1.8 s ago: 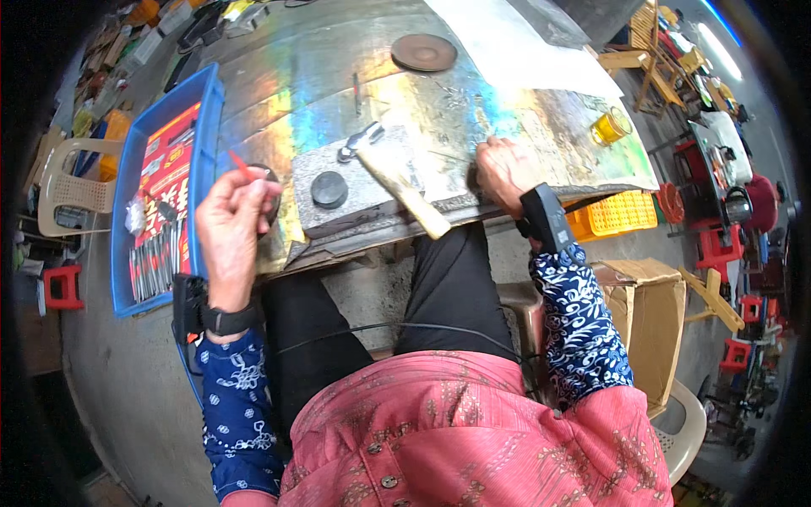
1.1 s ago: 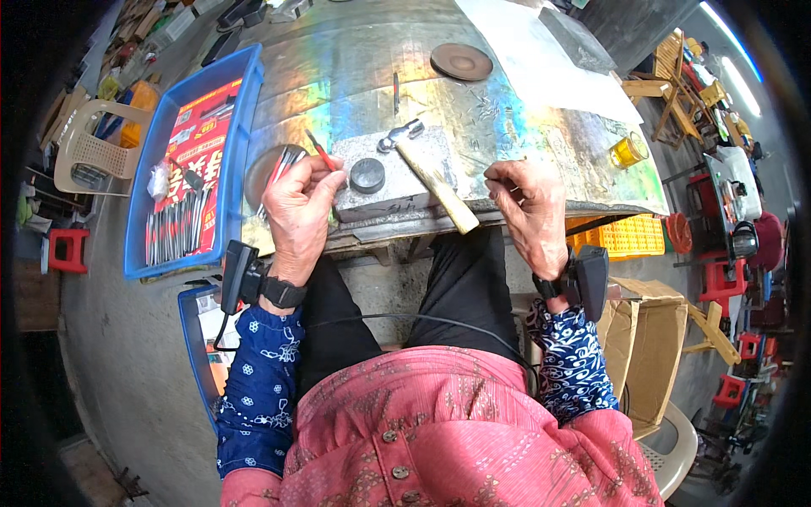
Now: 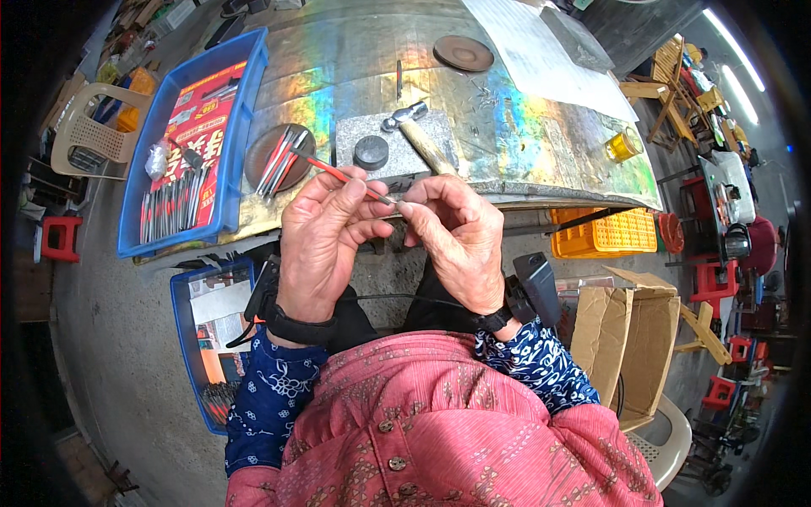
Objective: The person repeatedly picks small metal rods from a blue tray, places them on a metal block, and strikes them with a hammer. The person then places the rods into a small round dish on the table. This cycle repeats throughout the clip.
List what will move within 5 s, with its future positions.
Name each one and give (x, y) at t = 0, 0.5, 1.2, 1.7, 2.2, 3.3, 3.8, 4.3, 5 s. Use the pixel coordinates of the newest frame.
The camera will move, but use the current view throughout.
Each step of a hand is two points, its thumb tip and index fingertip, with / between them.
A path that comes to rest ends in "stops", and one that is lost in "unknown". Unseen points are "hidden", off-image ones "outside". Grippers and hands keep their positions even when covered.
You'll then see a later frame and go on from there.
ball-peen hammer with wooden handle: (421, 141) (421, 141) (420, 143) (420, 141) (422, 139) (425, 85) (427, 86) (446, 122) (424, 143)
slim red metal rod: (340, 174) (340, 175) (321, 129) (341, 118) (366, 128) (379, 128) (378, 128) (320, 119) (262, 146)
left hand: (349, 182)/(359, 171) (355, 184)/(364, 173) (345, 141)/(345, 134) (361, 134)/(360, 128) (372, 146)/(368, 133) (373, 145)/(371, 134) (374, 150)/(371, 137) (337, 128)/(342, 123) (276, 170)/(272, 156)
right hand: (406, 206)/(406, 200) (406, 206)/(411, 206) (450, 177)/(455, 158) (444, 189)/(450, 157) (452, 178)/(457, 149) (483, 151)/(481, 118) (483, 149)/(483, 121) (483, 164)/(487, 140) (453, 189)/(453, 152)

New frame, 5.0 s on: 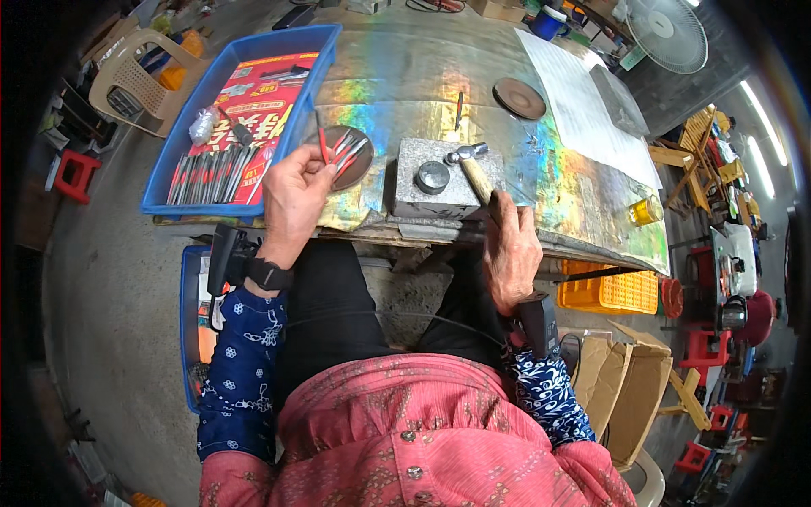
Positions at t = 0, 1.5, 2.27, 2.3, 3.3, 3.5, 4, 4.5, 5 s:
slim red metal rod: hidden hidden hidden hidden (230, 121) (240, 121) (366, 174) (394, 194) (400, 199)
left hand: (332, 169)/(331, 154) (254, 174)/(250, 169) (236, 155)/(229, 156) (236, 155)/(228, 155) (227, 132)/(221, 126) (248, 136)/(248, 125) (382, 188)/(388, 180) (400, 200)/(412, 190) (404, 203)/(414, 196)
right hand: (492, 226)/(500, 192) (497, 222)/(511, 189) (542, 209)/(543, 201) (541, 209)/(541, 201) (541, 203)/(548, 199) (546, 214)/(549, 207) (498, 227)/(497, 219) (458, 235)/(458, 233) (459, 235)/(460, 234)

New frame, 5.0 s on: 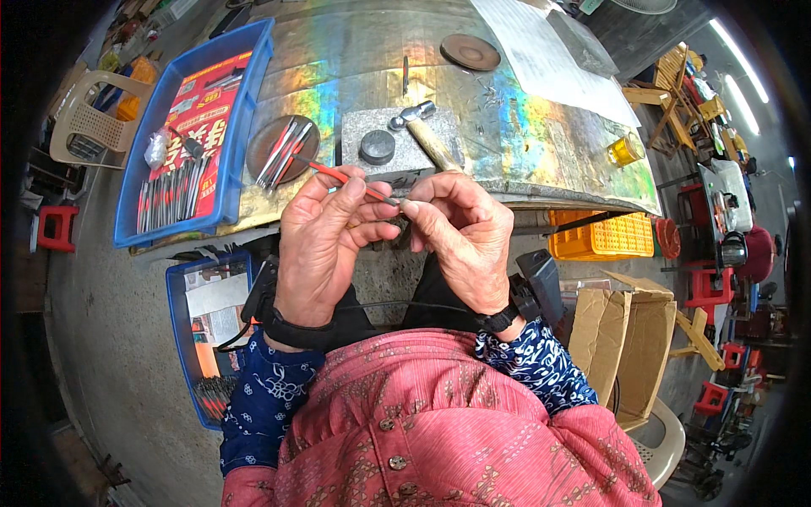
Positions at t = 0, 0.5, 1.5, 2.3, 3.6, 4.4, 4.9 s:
ball-peen hammer with wooden handle: (428, 141) (428, 141) (425, 139) (427, 141) (425, 78) (458, 84) (454, 133)
slim red metal rod: (342, 177) (350, 181) (324, 124) (352, 116) (384, 123) (384, 124) (314, 122)
left hand: (346, 180)/(357, 171) (350, 181)/(361, 172) (344, 132)/(346, 124) (366, 130)/(366, 123) (382, 139)/(377, 129) (382, 137)/(378, 127) (329, 126)/(339, 123)
right hand: (411, 203)/(411, 201) (408, 206)/(413, 200) (448, 173)/(454, 162) (447, 185)/(455, 154) (498, 148)/(502, 98) (501, 148)/(504, 113) (488, 171)/(490, 143)

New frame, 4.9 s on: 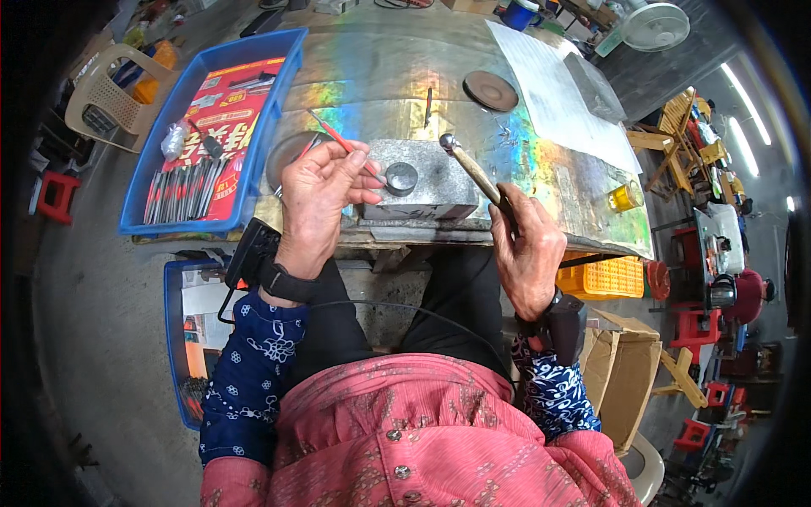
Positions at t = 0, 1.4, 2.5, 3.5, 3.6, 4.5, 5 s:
ball-peen hammer with wooden handle: (475, 174) (445, 177) (447, 177) (444, 176) (444, 178) (458, 183) (458, 183)
slim red metal rod: hidden hidden hidden hidden hidden (205, 134) (261, 132)
left hand: (359, 150)/(367, 149) (305, 184)/(305, 182) (252, 176)/(243, 175) (226, 176)/(224, 175) (223, 175)/(220, 174) (208, 152)/(202, 144) (270, 143)/(272, 133)
right hand: (501, 212)/(506, 187) (464, 225)/(474, 186) (475, 221)/(483, 185) (467, 221)/(477, 185) (466, 222)/(477, 187) (518, 196)/(519, 187) (512, 189)/(514, 188)

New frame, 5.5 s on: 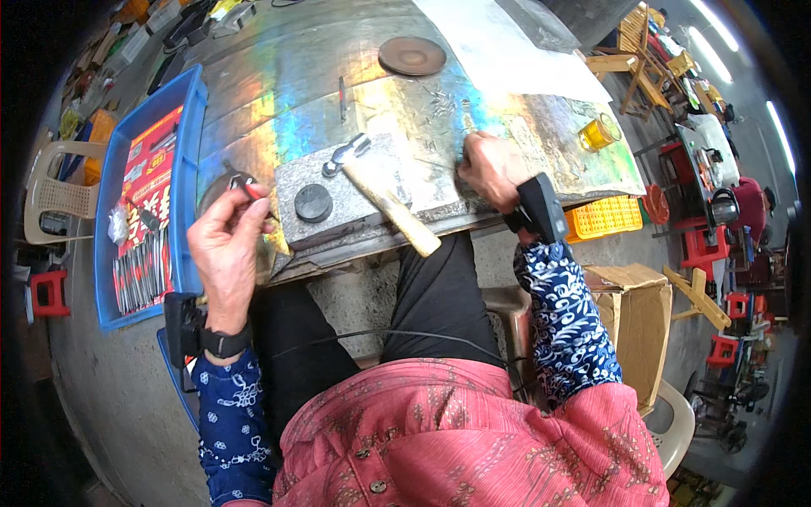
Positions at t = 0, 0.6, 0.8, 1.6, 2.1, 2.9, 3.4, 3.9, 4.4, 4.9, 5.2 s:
ball-peen hammer with wooden handle: (380, 194) (380, 194) (380, 194) (380, 194) (380, 194) (380, 194) (369, 180) (370, 178) (374, 173) (380, 132) (441, 81)
slim red metal rod: (248, 189) (266, 189) (257, 202) (285, 238) (287, 242) (264, 216) (271, 172) (280, 173) (307, 178) (319, 175) (321, 174)
left hand: (262, 201)/(264, 190) (285, 209)/(279, 194) (280, 216)/(278, 194) (298, 250)/(303, 228) (298, 253)/(304, 231) (285, 225)/(289, 210) (298, 188)/(295, 178) (303, 188)/(302, 181) (312, 194)/(310, 185) (318, 194)/(314, 180) (319, 194)/(316, 179)
right hand: (464, 164)/(473, 157) (454, 187)/(453, 176) (440, 205)/(435, 197) (359, 264)/(355, 257) (356, 264)/(360, 257) (368, 239)/(375, 236) (401, 227)/(405, 190) (400, 225)/(405, 188) (411, 207)/(412, 178) (435, 222)/(440, 171) (450, 223)/(451, 156)

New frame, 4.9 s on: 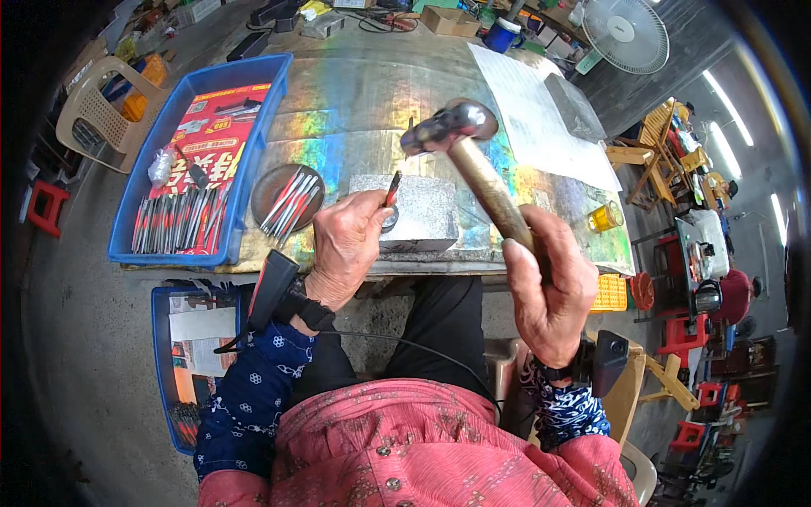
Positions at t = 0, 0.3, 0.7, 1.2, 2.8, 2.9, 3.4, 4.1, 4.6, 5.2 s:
ball-peen hammer with wooden handle: (479, 175) (538, 158) (485, 155) (474, 182) (431, 211) (432, 209) (434, 209) (428, 225) stops
slim red metal rod: hidden hidden hidden hidden hidden hidden hidden hidden (223, 159) (312, 175)
left hand: (386, 208)/(386, 196) (386, 209)/(388, 195) (385, 208)/(386, 194) (383, 205)/(386, 194) (263, 212)/(268, 203) (229, 194)/(232, 183) (216, 211)/(209, 206) (192, 194)/(189, 190) (231, 178)/(232, 179) (322, 202)/(325, 192)
right hand: (500, 247)/(513, 213) (523, 243)/(534, 203) (531, 242)/(535, 204) (501, 239)/(506, 216) (446, 253)/(455, 221) (447, 253)/(455, 220) (451, 252)/(460, 220) (493, 231)/(498, 222) (498, 219)/(499, 215) (495, 214)/(501, 206)

